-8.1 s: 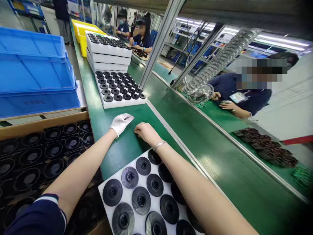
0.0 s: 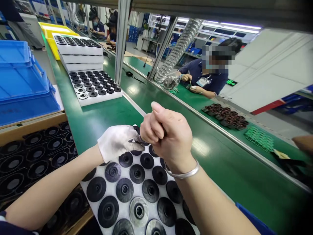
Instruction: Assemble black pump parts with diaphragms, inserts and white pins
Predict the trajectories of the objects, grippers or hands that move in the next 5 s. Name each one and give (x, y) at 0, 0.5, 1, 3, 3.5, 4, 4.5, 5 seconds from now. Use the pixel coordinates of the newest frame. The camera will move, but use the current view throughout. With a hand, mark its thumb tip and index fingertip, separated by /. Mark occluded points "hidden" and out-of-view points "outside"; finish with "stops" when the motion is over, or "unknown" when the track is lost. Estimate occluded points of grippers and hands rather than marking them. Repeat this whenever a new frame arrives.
right hand: (153, 103)/(162, 138) (162, 111)/(165, 142) (144, 126)/(144, 145) (154, 109)/(156, 134) (130, 115)/(129, 132) (126, 116)/(130, 132) (123, 119)/(127, 134) (144, 103)/(148, 125)

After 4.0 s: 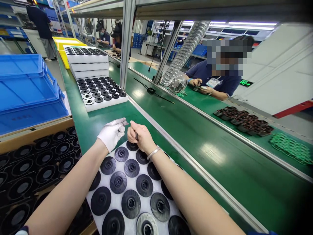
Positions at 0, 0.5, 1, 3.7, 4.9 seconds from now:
white foam tray of black round pump parts: (137, 189) (137, 189) (137, 189) (142, 178) (132, 197)
right hand: (132, 123)/(136, 140) (128, 126)/(133, 142) (152, 110)/(155, 133) (126, 129)/(132, 131) outside

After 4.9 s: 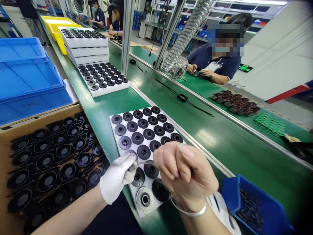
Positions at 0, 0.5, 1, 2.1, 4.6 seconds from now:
left hand: (135, 154)/(132, 166) (136, 162)/(137, 160) (139, 170)/(133, 171) (117, 147)/(117, 146) (113, 163)/(115, 157)
right hand: (181, 147)/(186, 178) (174, 153)/(181, 184) (145, 151)/(157, 180) (118, 147)/(131, 161) (127, 181)/(143, 192)

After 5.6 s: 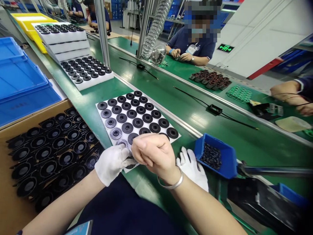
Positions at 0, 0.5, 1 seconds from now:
left hand: (135, 158)/(133, 162) (136, 159)/(133, 163) (125, 160)/(123, 160)
right hand: (136, 140)/(155, 165) (126, 151)/(145, 172) (120, 148)/(133, 163)

